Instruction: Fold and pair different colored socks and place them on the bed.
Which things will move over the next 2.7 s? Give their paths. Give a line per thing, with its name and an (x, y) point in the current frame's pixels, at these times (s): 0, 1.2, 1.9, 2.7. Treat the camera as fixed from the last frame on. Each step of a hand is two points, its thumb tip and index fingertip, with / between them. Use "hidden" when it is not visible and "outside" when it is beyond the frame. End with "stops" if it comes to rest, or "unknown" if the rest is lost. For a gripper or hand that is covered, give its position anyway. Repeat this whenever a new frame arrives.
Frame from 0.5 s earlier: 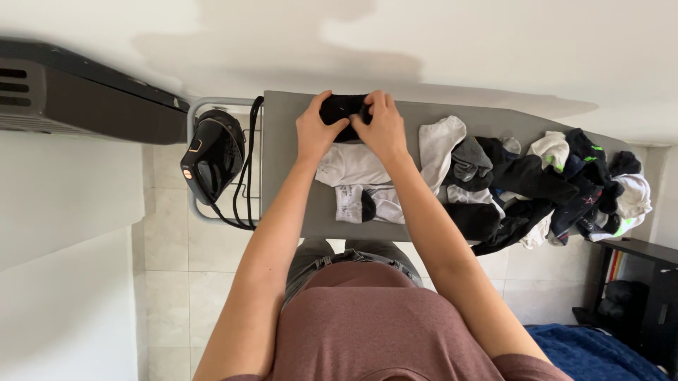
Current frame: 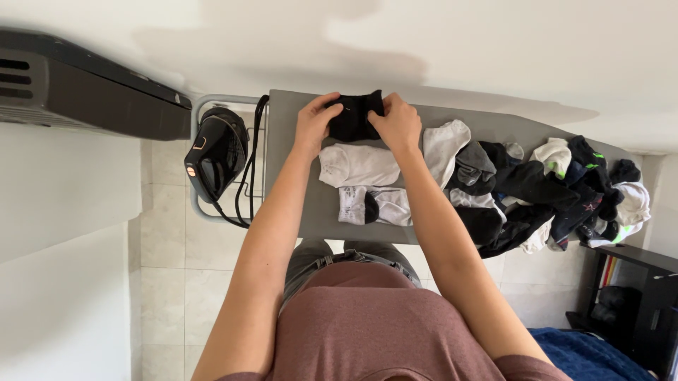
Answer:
black pair of socks: (355, 116) (346, 104) (471, 182) (558, 308)
left hand: (340, 108)/(339, 94) (337, 107)/(337, 106) (448, 189)/(472, 171) (556, 302)/(577, 283)
right hand: (370, 113)/(384, 108) (340, 114)/(358, 101) (463, 204)/(477, 186) (570, 321)/(582, 302)

